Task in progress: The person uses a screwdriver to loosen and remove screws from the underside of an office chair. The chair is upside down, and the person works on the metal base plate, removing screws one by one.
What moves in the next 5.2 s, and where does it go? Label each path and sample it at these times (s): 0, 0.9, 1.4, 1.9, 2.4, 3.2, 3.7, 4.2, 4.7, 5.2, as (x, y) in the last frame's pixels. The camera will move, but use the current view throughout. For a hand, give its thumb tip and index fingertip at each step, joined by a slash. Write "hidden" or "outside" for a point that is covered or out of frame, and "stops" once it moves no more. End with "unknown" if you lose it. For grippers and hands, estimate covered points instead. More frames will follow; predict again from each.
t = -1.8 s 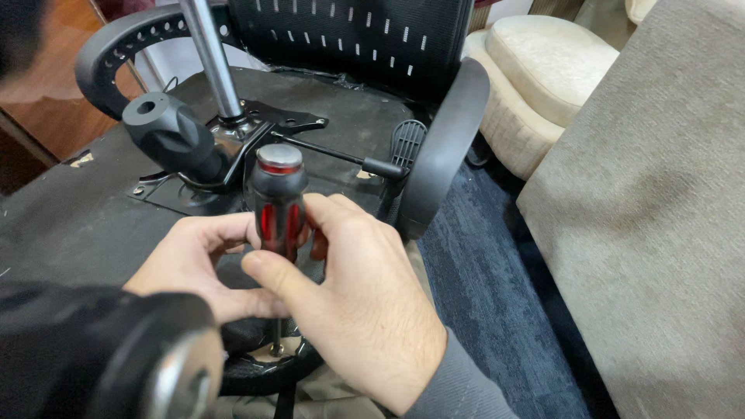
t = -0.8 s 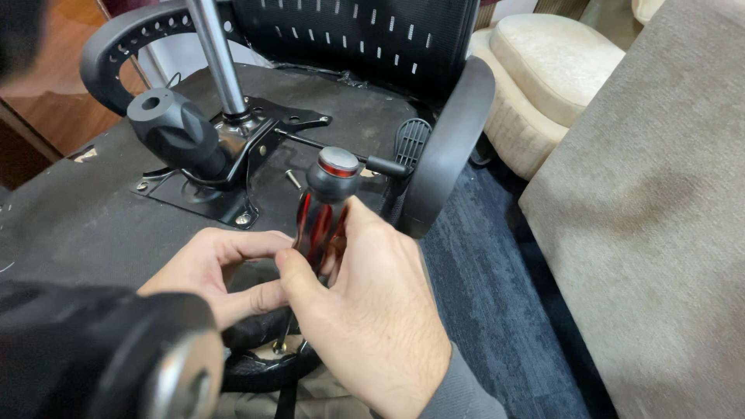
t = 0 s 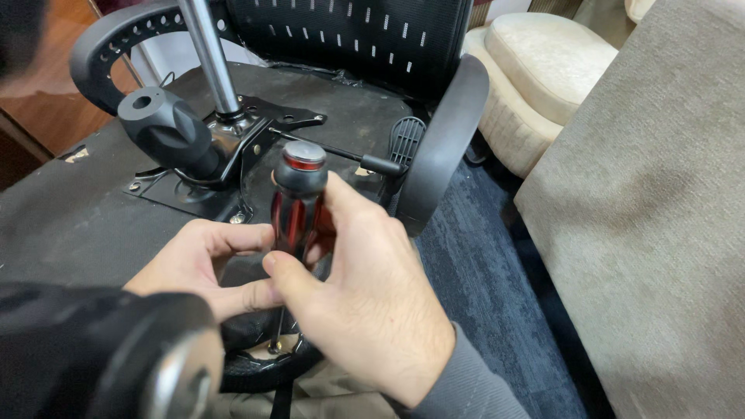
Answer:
red and black screwdriver: (293, 228) (329, 229) (306, 239) (293, 235) (310, 238) (308, 235) (305, 232) (300, 235) (302, 230) (306, 231)
left hand: (282, 297)/(308, 261) (270, 364)/(266, 343) (267, 354)/(275, 331) (274, 287)/(296, 276) (290, 283)/(293, 260) (303, 299)/(307, 264) (302, 299)/(305, 271) (292, 308)/(302, 275) (290, 294)/(310, 264) (290, 297)/(300, 265)
right hand: (268, 260)/(280, 212) (290, 241)/(314, 208) (265, 271)/(288, 226) (264, 270)/(271, 216) (267, 260)/(292, 215) (269, 246)/(289, 219) (261, 240)/(286, 221) (256, 244)/(283, 210) (258, 239)/(290, 213) (264, 242)/(288, 208)

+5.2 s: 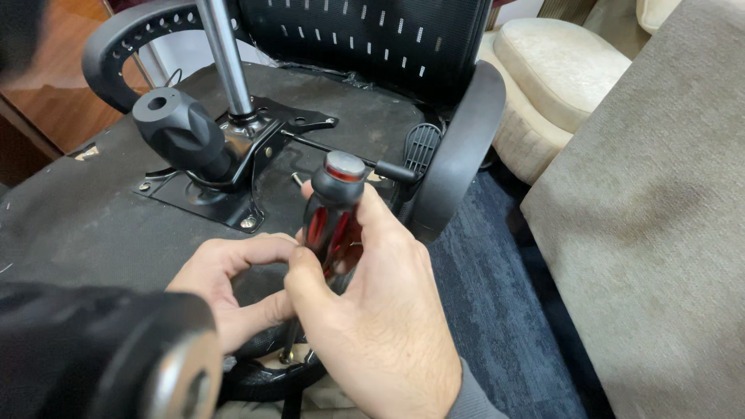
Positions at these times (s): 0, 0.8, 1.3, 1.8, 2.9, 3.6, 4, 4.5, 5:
red and black screwdriver: (326, 237) (320, 232) (321, 233) (321, 242) (307, 235) (292, 233) (308, 234) (310, 229) (320, 229)
left hand: (307, 304)/(316, 271) (300, 299)/(313, 262) (302, 303)/(310, 271) (306, 311)/(303, 267) (289, 295)/(314, 260) (299, 309)/(308, 264) (302, 305)/(310, 272) (304, 302)/(311, 263) (299, 279)/(323, 251)
right hand: (288, 250)/(311, 215) (286, 242)/(303, 221) (285, 245)/(310, 226) (273, 246)/(311, 216) (275, 252)/(291, 208) (270, 261)/(278, 227) (282, 259)/(290, 239) (279, 243)/(293, 224) (283, 238)/(301, 220)

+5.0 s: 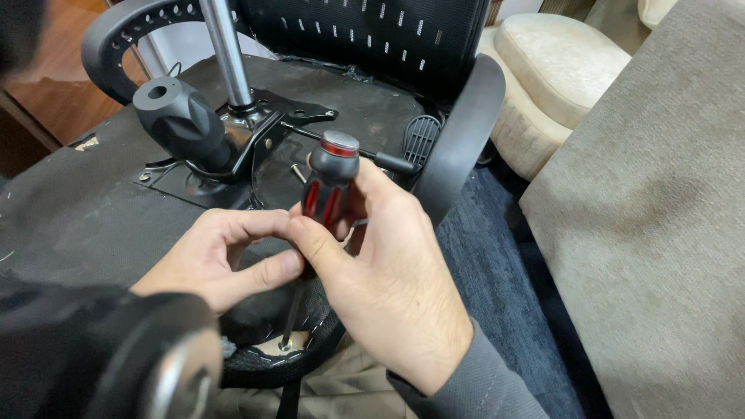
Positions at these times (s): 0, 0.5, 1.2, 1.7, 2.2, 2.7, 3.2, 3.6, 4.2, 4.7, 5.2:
red and black screwdriver: (321, 216) (329, 221) (335, 220) (336, 229) (318, 227) (324, 223) stops
left hand: (301, 266)/(323, 240) (308, 278)/(321, 254) (318, 277)/(334, 255) (312, 282)/(335, 259) (316, 298)/(332, 264) (320, 298)/(323, 263) (315, 296)/(330, 257) (327, 295)/(318, 256) (303, 282)/(322, 256) (315, 281)/(333, 243) (315, 288)/(321, 264)
right hand: (285, 223)/(302, 206) (295, 223)/(308, 183) (311, 228)/(327, 216) (299, 236)/(330, 199) (285, 238)/(302, 205) (286, 235)/(309, 200) (296, 234)/(312, 198) (288, 227)/(310, 195) (293, 226)/(307, 187) (289, 221)/(308, 198) (288, 241)/(312, 199)

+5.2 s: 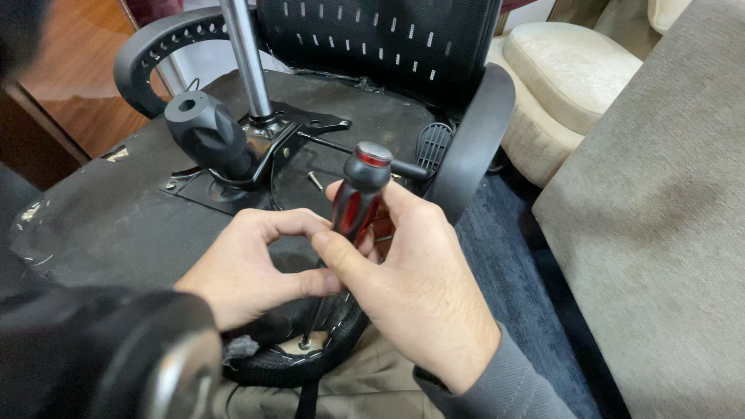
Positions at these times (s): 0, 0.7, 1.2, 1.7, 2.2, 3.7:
red and black screwdriver: (349, 226) (364, 224) (363, 231) (342, 236) (347, 234) (317, 229)
left hand: (336, 288)/(340, 265) (344, 277)/(361, 259) (344, 285)/(356, 259) (329, 306)/(349, 265) (323, 300)/(340, 264) (313, 304)/(321, 264)
right hand: (314, 240)/(335, 201) (335, 225)/(359, 192) (324, 236)/(358, 213) (315, 246)/(332, 183) (318, 245)/(328, 190) (292, 253)/(301, 193)

